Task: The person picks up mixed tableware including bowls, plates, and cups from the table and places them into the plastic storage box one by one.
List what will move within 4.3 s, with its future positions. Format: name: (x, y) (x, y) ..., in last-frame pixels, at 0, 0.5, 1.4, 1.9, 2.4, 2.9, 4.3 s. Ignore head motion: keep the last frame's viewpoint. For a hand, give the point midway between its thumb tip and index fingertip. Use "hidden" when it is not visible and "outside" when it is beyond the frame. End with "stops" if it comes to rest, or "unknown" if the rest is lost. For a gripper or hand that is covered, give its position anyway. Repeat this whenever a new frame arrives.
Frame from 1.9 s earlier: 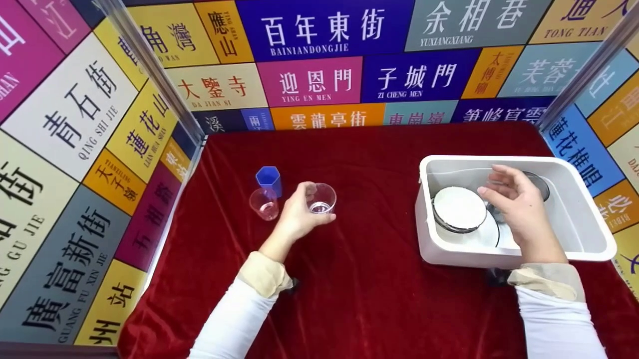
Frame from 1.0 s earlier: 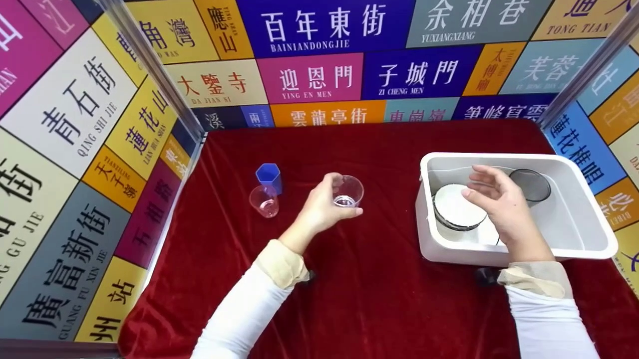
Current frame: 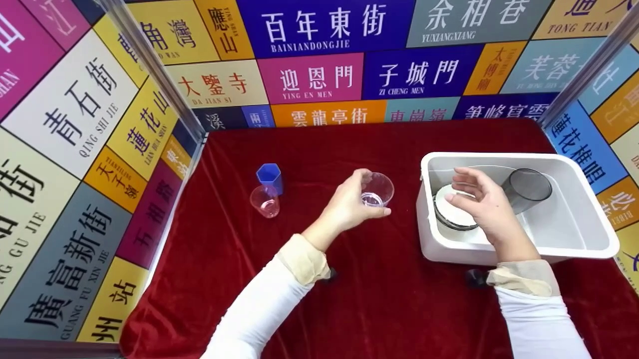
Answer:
clear plastic cup: (375, 191) (388, 192) (405, 194) (409, 195) (411, 197) (414, 204) (437, 203)
left hand: (386, 189) (399, 188) (418, 193) (421, 194) (423, 196) (422, 200) (406, 201)
right hand: (454, 178) (447, 179) (430, 188) (424, 194) (419, 196) (416, 202) (440, 197)

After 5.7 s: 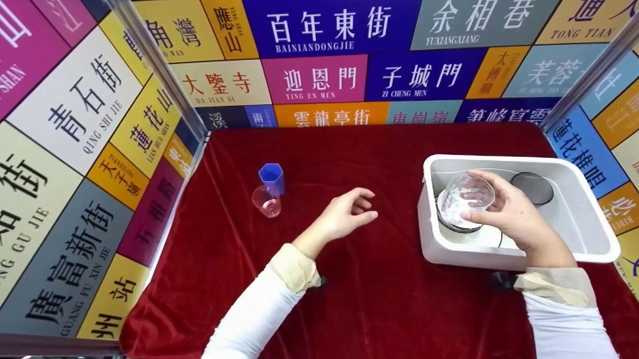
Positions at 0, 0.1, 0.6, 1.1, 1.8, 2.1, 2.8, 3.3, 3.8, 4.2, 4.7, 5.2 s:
clear plastic cup: (466, 197) (469, 197) (480, 196) (488, 195) (502, 192) (511, 191) (533, 183) (547, 179) (553, 176) (553, 173) stops
left hand: (381, 201) (380, 201) (374, 202) (370, 202) (361, 202) (358, 203) (346, 203) (337, 203) (330, 201) (327, 200) (322, 199) (320, 197)
right hand: (469, 189) (471, 189) (482, 187) (490, 184) (506, 183) (515, 181) (540, 171) (554, 167) (559, 163) (557, 160) (556, 157) (552, 161)

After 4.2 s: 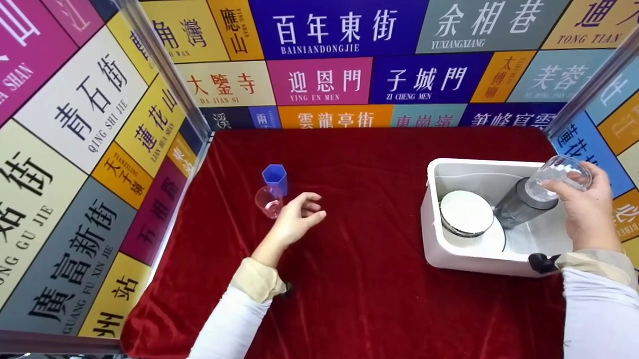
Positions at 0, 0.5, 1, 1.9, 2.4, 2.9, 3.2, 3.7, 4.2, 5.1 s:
clear plastic cup: (558, 178) (557, 176) (554, 179) (536, 194) (525, 199) (524, 198) (522, 199) hidden hidden hidden
left hand: (330, 202) (326, 201) (323, 199) (319, 198) (318, 198) (317, 197) (317, 197) (308, 194) (301, 194) (290, 192)
right hand: (563, 166) (562, 163) (557, 166) (547, 172) (540, 182) (538, 180) (538, 180) (534, 180) (528, 182) (530, 185)

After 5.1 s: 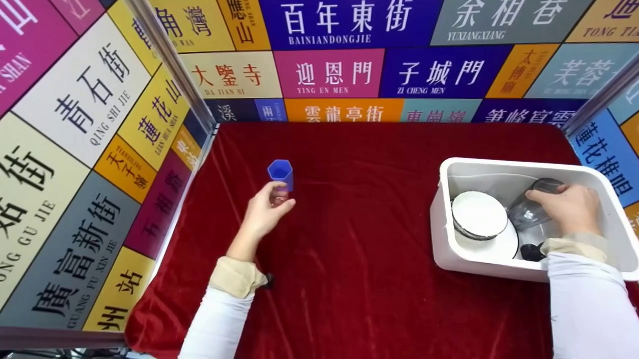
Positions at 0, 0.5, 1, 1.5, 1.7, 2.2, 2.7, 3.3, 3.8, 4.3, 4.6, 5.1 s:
pink translucent plastic cup: (278, 198) (278, 198) (275, 197) (276, 197) (276, 197) (276, 198) (276, 197) (276, 197) (278, 197) (281, 196) (289, 196) (303, 194)
left hand: (296, 190) (285, 191) (280, 187) (281, 189) (281, 190) (279, 191) (281, 192) (283, 191) (284, 191) (289, 191) (294, 191) (309, 189)
right hand: (547, 187) (548, 184) (557, 176) (562, 172) (561, 171) (560, 171) (561, 168) (556, 172) (557, 172) (555, 175) (551, 177) (546, 178)

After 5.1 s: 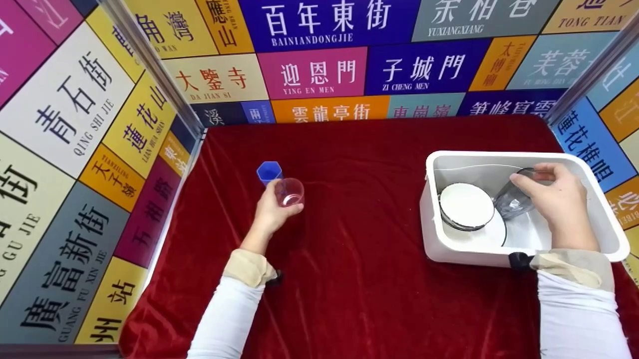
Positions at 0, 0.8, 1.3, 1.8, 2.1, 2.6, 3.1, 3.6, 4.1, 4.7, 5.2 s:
pink translucent plastic cup: (290, 193) (314, 192) (330, 192) (345, 192) (356, 192) (376, 193) (394, 194) (404, 198) (413, 200) (417, 203) (420, 205)
left hand: (298, 189) (323, 187) (340, 187) (354, 187) (365, 187) (386, 187) (405, 188) (416, 193) (423, 197) (427, 199) (427, 202)
right hand: (529, 166) (512, 173) (500, 175) (494, 179) (487, 179) (473, 181) (455, 184) (438, 188) (430, 193) (425, 201) (429, 205)

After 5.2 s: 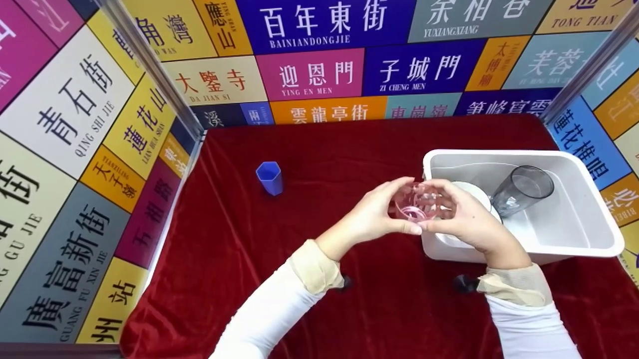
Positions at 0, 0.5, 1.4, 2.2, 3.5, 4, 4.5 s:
pink translucent plastic cup: (416, 202) (426, 204) (447, 199) (496, 182) (543, 173) (547, 172) (552, 172)
left hand: (423, 199) (415, 198) (401, 197) (396, 203) (399, 212) (427, 223) (441, 230)
right hand: (425, 202) (434, 196) (452, 191) (504, 175) (557, 165) (560, 162) (563, 162)

